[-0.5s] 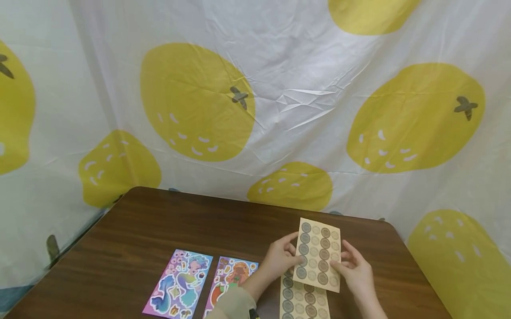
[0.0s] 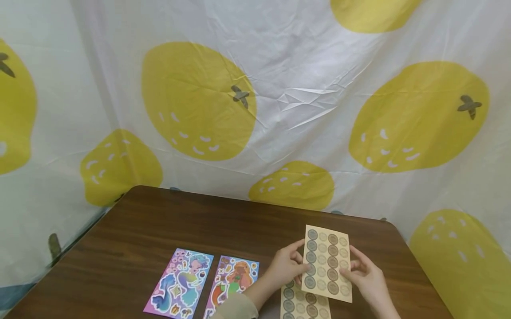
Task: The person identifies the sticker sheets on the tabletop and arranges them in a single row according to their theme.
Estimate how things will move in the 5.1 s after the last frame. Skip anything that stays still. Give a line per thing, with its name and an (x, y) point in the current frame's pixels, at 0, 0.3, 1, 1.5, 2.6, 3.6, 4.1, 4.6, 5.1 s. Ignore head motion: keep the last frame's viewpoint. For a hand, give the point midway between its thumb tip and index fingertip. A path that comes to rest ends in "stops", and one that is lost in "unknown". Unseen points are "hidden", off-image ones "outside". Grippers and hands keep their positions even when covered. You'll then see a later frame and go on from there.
tan sheet of round stickers: (327, 262) (334, 267) (345, 280) (351, 289) (357, 296) (355, 299) stops
left hand: (309, 247) (314, 250) (323, 262) (328, 272) (335, 283) (335, 285) stops
right hand: (342, 251) (348, 255) (359, 266) (362, 273) (370, 286) unknown

